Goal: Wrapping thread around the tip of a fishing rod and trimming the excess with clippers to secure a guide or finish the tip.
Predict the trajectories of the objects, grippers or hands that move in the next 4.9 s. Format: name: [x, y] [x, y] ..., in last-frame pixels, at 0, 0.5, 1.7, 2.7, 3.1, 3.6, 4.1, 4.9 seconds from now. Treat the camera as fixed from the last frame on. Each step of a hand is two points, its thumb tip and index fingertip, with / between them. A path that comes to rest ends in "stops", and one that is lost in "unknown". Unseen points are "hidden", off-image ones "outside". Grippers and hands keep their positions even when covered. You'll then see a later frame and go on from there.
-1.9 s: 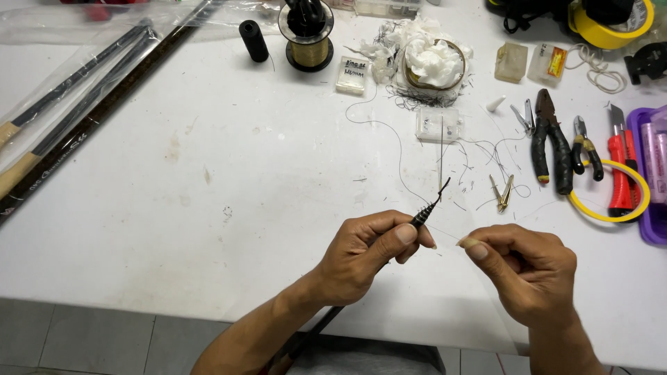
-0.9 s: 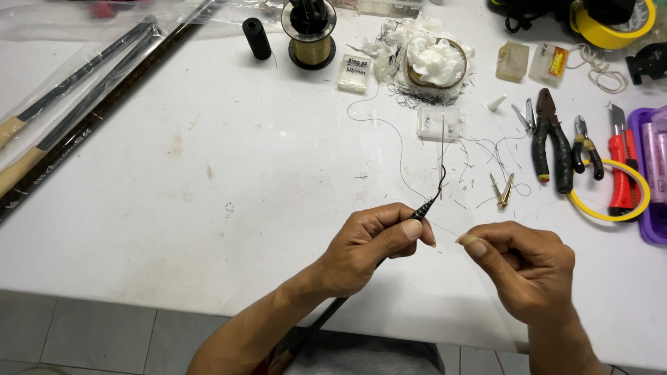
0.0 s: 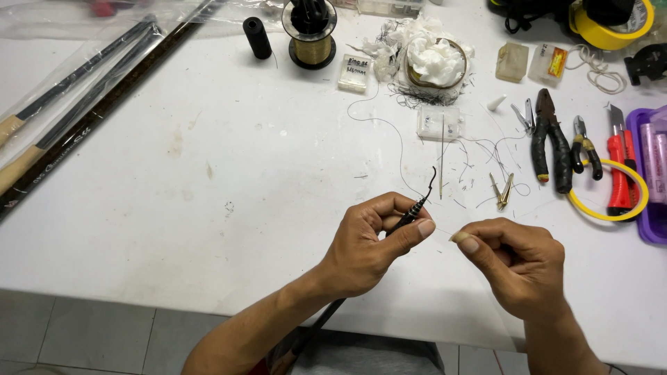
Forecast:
black fishing rod: [379, 253] [367, 242] [367, 241] [370, 244] [370, 247] [370, 247] [370, 246] [365, 243]
long thin metal needle: [442, 156] [442, 156] [446, 131] [465, 183] [431, 229] [428, 228] [429, 226] [447, 132]
left hand: [431, 225]/[426, 229] [413, 217]/[409, 221] [411, 215]/[408, 219] [416, 218]/[414, 220] [418, 219]/[416, 223] [417, 220]/[416, 223] [417, 220]/[416, 223] [410, 214]/[408, 219]
right hand: [465, 239]/[459, 243] [463, 149]/[467, 154] [461, 141]/[464, 145] [489, 202]/[494, 210] [462, 242]/[466, 243] [459, 240]/[463, 240] [460, 237]/[464, 237] [466, 141]/[472, 146]

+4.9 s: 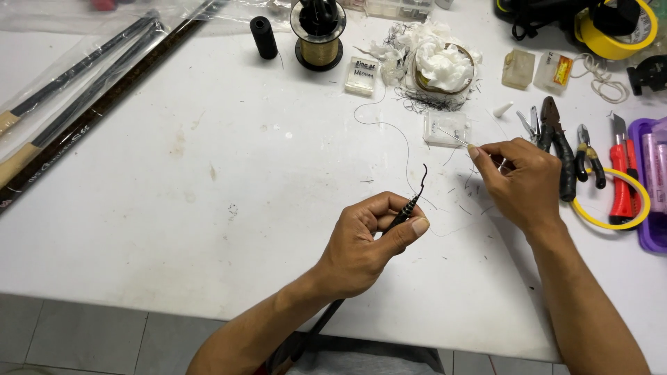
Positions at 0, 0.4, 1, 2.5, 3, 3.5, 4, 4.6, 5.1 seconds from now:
black fishing rod: [376, 251] [378, 251] [380, 252] [384, 257] [383, 259] [382, 259] [383, 259] [377, 257] [370, 263]
long thin metal needle: [459, 140] [460, 138] [460, 138] [494, 227] [463, 243] [460, 238] [463, 240] [528, 161] [454, 155]
left hand: [423, 223]/[420, 227] [426, 223]/[421, 227] [428, 224]/[423, 229] [414, 230]/[418, 200] [423, 237]/[412, 197] [422, 237]/[412, 197] [423, 237]/[412, 197] [405, 226]/[404, 192] [400, 226]/[406, 192]
right hand: [474, 148]/[479, 152] [473, 145]/[478, 150] [471, 146]/[475, 149] [517, 240]/[519, 247] [488, 255]/[495, 258] [481, 248]/[489, 251] [484, 250]/[491, 253] [526, 183]/[525, 186] [454, 149]/[457, 157]

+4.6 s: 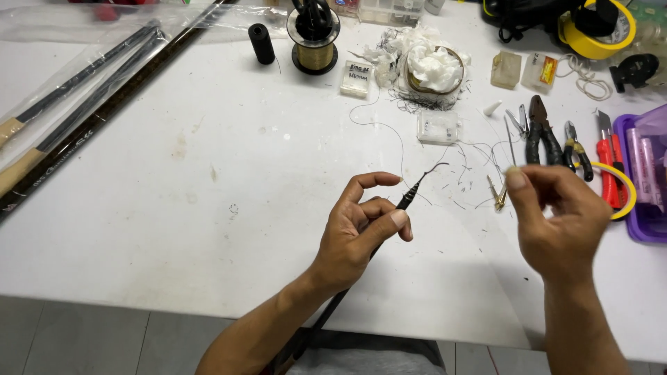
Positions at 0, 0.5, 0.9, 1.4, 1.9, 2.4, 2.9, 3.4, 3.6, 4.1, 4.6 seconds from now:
black fishing rod: [373, 247] [367, 254] [368, 256] [368, 254] [369, 254] [372, 256] [372, 256] [376, 259] stops
long thin metal needle: [512, 149] [445, 150] [440, 162] stops
small brass clippers: [498, 194] [498, 194] [498, 194] [498, 194] [500, 196] [569, 177] [498, 206] [460, 227] [453, 228] [442, 229] [443, 231]
left hand: [399, 216]/[397, 185] [395, 217]/[400, 185] [400, 211]/[408, 194] [398, 204]/[402, 215] [399, 197]/[401, 221] [408, 206]/[402, 202] [417, 222]/[414, 203] [424, 228]/[424, 226] [424, 228]/[421, 230] [426, 232]/[425, 231] [426, 233]/[427, 230]
right hand: [513, 174]/[513, 177] [445, 146]/[449, 154] [439, 151]/[448, 164] [519, 166]/[527, 170] [498, 184]/[506, 195] [573, 161]/[572, 175] [492, 217]/[538, 177] [456, 247]/[494, 222] [449, 250]/[487, 230] [440, 253]/[479, 237] [442, 253]/[479, 238]

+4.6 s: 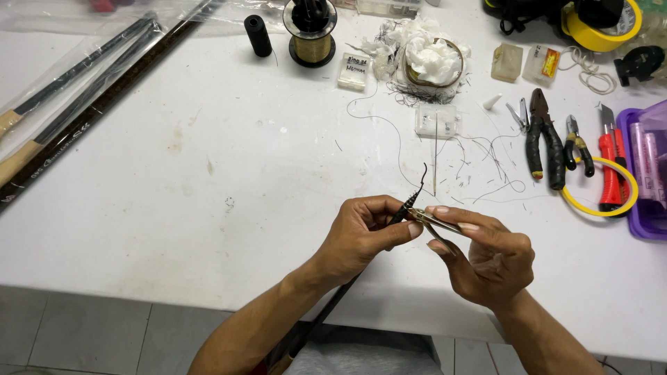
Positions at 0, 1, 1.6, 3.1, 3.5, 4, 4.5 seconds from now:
small brass clippers: [434, 224] [440, 218] [501, 155] [507, 163] stops
thin pale wrapping thread: hidden hidden hidden [415, 197] [401, 207] [390, 208] [398, 199]
left hand: [419, 227]/[420, 224] [426, 227]/[423, 219] [411, 220]/[410, 219] [398, 207]/[400, 204] [388, 203]/[389, 182] [378, 180]/[382, 177] [403, 226]/[371, 214]
right hand: [435, 247]/[471, 232] [436, 234]/[472, 213] [494, 154]/[514, 155] [435, 206]/[429, 208] [418, 216]/[406, 215] [395, 214]/[386, 209] [401, 204]/[394, 200]

